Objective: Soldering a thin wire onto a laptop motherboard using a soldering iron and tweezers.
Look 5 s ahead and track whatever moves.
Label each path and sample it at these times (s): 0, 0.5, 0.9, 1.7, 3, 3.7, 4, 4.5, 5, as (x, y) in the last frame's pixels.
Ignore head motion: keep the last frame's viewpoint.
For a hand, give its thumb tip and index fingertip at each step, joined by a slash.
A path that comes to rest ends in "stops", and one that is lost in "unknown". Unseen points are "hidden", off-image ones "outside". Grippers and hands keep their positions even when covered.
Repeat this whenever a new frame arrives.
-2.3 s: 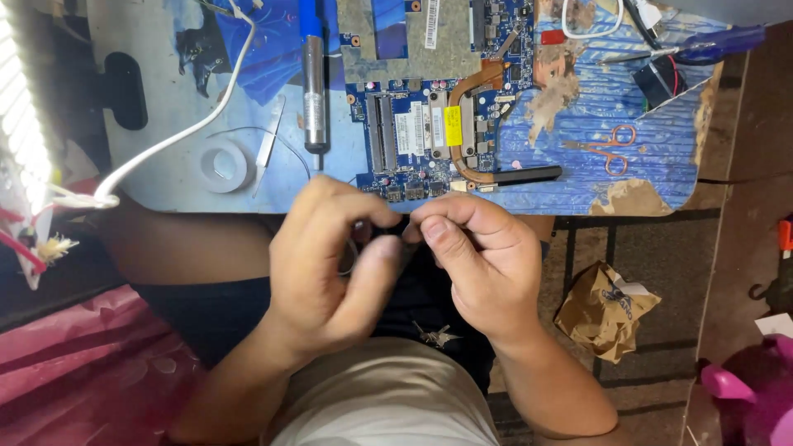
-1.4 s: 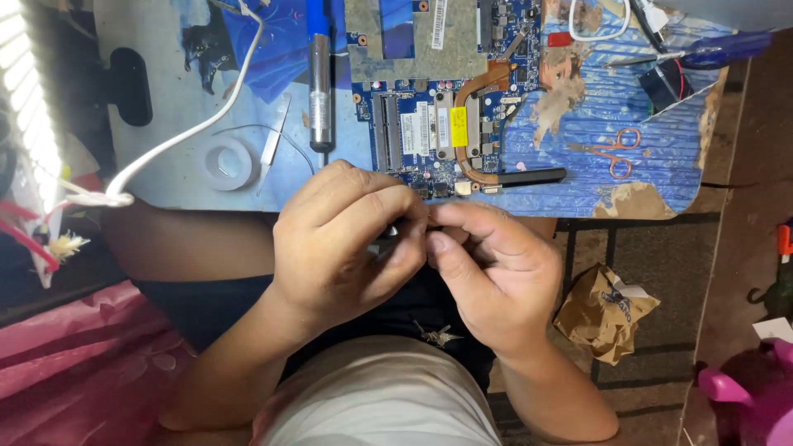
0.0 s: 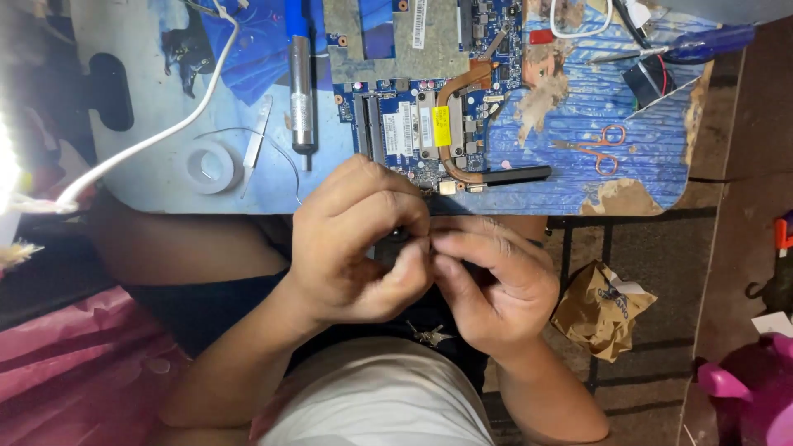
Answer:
small metal blade: hidden hidden hidden (515, 261) (480, 243) (528, 209) (542, 198) (557, 207) (546, 217)
thin jumper wire: hidden hidden (455, 314) (451, 249) (471, 243) hidden hidden hidden hidden
left hand: (423, 234)/(417, 236) (399, 268)/(404, 270) (448, 308)/(453, 311) (452, 250)/(448, 257) (464, 241)/(464, 237) (477, 261)/(484, 259) (519, 290)/(528, 289) (551, 235)/(576, 234) (533, 250)/(535, 249)
right hand: (441, 255)/(439, 239) (406, 256)/(427, 233) (437, 258)/(439, 229) (509, 268)/(550, 191) (489, 244)/(489, 230) (533, 219)/(527, 215) (566, 197)/(549, 198) (560, 207)/(550, 212) (559, 214)/(548, 222)

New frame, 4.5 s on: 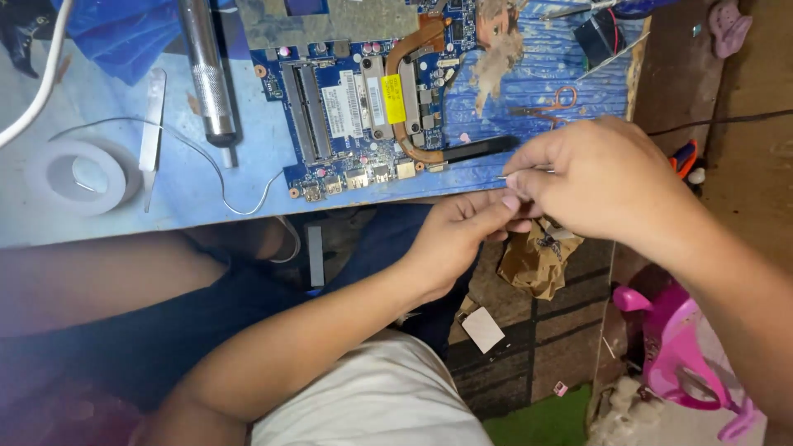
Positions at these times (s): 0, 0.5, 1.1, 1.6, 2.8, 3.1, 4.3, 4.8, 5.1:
small metal blade: (518, 175) (507, 186) (503, 193) (501, 192) (498, 199) (497, 203) hidden hidden hidden
left hand: (513, 203)/(534, 199) (498, 221)/(498, 219) (493, 204)/(496, 185) (494, 198)/(502, 190) (485, 202)/(487, 209) (484, 198)/(489, 203) (446, 222)/(457, 206) (478, 215)/(478, 163) (475, 207)/(470, 166)
right hand: (521, 174)/(509, 179) (520, 182)/(508, 190) (514, 192)/(504, 203) (511, 188)/(503, 207) (512, 203)/(503, 201) (510, 205)/(494, 203) (501, 173)/(496, 159) (512, 175)/(508, 164) (507, 174)/(503, 164)

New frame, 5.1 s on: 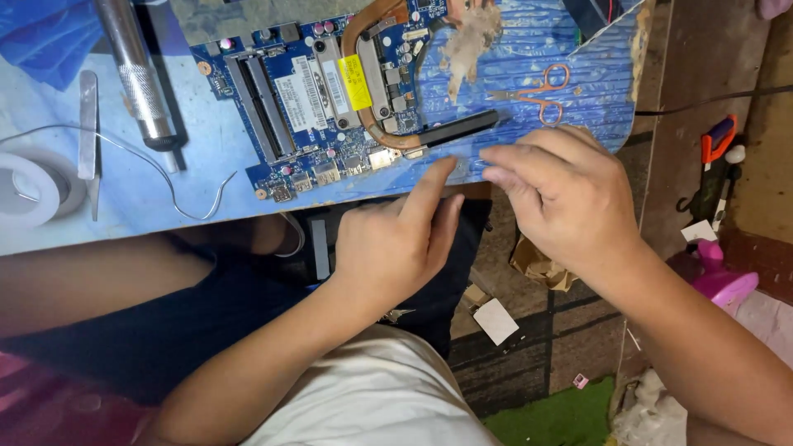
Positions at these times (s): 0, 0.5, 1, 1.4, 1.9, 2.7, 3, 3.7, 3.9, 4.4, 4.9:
left hand: (458, 202)/(450, 159) (456, 193)/(445, 154) (456, 194)/(444, 152) (456, 195)/(444, 154) (454, 196)/(449, 161) (452, 182)/(450, 172) (452, 179)/(445, 172) (449, 178)/(447, 170) (447, 176)/(443, 172) (447, 175)/(446, 175) (439, 186)/(440, 177)
right hand: (490, 165)/(485, 155) (482, 157)/(482, 148) (475, 158)/(474, 149) (483, 151)/(476, 152) (479, 175)/(474, 171) (474, 174)/(468, 171) (474, 174)/(465, 165) (469, 171)/(465, 166) (469, 174)/(464, 168) (474, 177)/(474, 193) (473, 172)/(463, 174)

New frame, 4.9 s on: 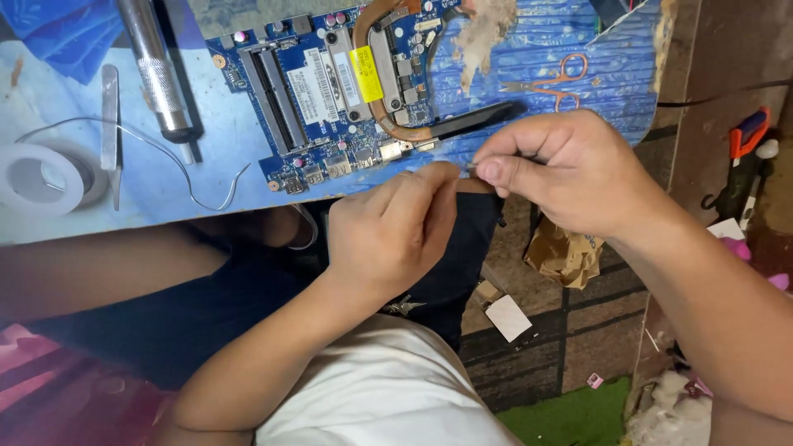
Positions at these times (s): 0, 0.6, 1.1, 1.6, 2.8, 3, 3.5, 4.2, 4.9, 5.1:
small metal blade: (472, 167) hidden hidden hidden (472, 175) (468, 174) (462, 174) (451, 175) (446, 174) hidden
left hand: (449, 180)/(450, 172) (482, 204)/(504, 177) (480, 187)/(507, 183) (483, 189)/(507, 188) (438, 195)/(432, 162) (449, 193)/(440, 159) (441, 190)/(433, 168) (432, 187)/(436, 172) stops
right hand: (484, 166)/(474, 168) (488, 162)/(480, 159) (466, 175)/(473, 157) (469, 168)/(467, 155) (482, 173)/(475, 176) (479, 172)/(473, 176) (474, 172)/(464, 174) (464, 173)/(451, 178) (454, 164)/(446, 175) (454, 163)/(445, 175)

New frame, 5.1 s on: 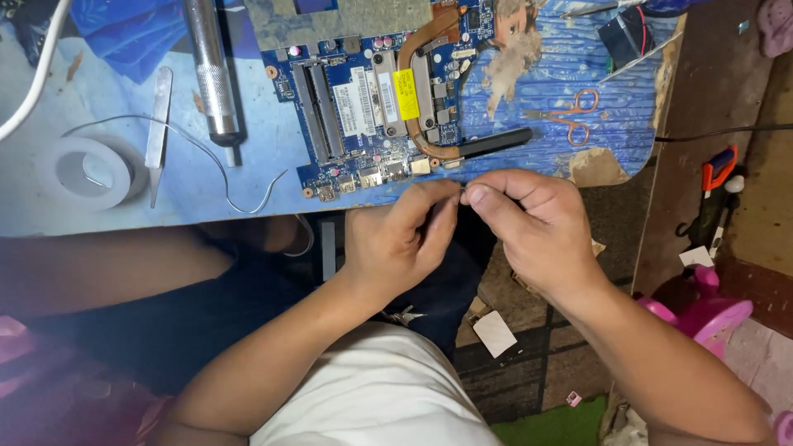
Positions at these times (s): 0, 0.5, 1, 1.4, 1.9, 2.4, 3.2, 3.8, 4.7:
small metal blade: hidden hidden hidden hidden hidden (457, 193) (414, 240) (429, 206) hidden
left hand: (448, 200)/(460, 193) (451, 200)/(461, 191) (447, 200)/(456, 193) (450, 199)/(458, 188) (454, 199)/(457, 191) (445, 204)/(451, 188) (376, 251)/(384, 251) (315, 186)/(316, 182) (315, 209)/(323, 207)
right hand: (472, 181)/(462, 191) (470, 185)/(462, 194) (470, 184)/(459, 195) (470, 182)/(461, 191) (472, 182)/(461, 191) (472, 190)/(461, 193) (423, 239)/(411, 228) (428, 213)/(430, 194) (461, 190)/(466, 188)

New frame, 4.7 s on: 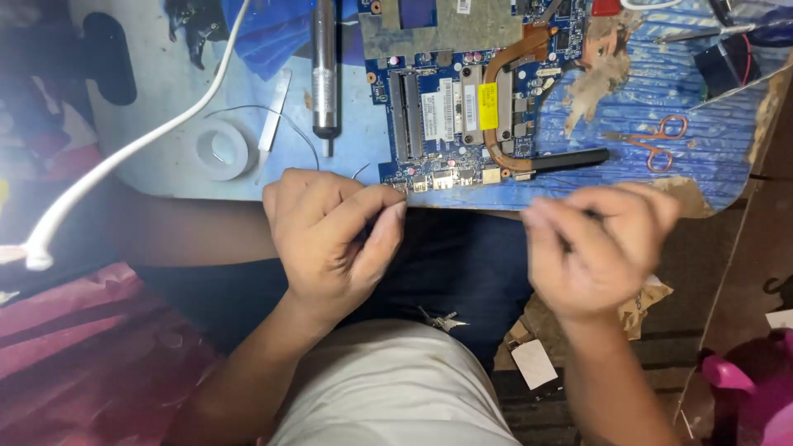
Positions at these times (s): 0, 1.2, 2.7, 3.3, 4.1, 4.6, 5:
curved metal tweezers: hidden hidden (456, 193) (453, 182) (446, 178) (438, 186) (437, 184)
left hand: (396, 203)/(401, 203) (357, 181)/(365, 186) (421, 176)/(426, 184) (414, 175)/(423, 181) (407, 177)/(412, 172) (405, 181)/(403, 187) (404, 176)/(403, 181)
right hand: (531, 203)/(537, 202) outside/(528, 31) (482, 197)/(480, 171) (474, 175)/(469, 174) (473, 172)/(463, 176) (460, 184)/(455, 184) (458, 185)/(455, 180)

